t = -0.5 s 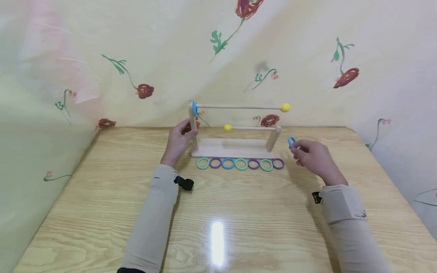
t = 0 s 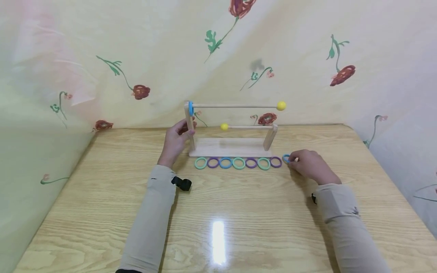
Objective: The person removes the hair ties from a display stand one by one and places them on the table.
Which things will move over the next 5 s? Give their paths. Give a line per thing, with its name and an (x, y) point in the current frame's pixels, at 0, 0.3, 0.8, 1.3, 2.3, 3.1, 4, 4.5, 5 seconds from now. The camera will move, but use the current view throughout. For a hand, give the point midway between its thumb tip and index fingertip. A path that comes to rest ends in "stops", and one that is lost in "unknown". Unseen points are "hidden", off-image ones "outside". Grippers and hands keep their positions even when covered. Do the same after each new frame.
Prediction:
blue hair tie: (288, 159) (288, 160) (288, 160) (288, 160) (291, 164) (293, 168) stops
right hand: (296, 164) (297, 166) (288, 167) (296, 163) (295, 164) (214, 125) (197, 121) (191, 119) (198, 118)

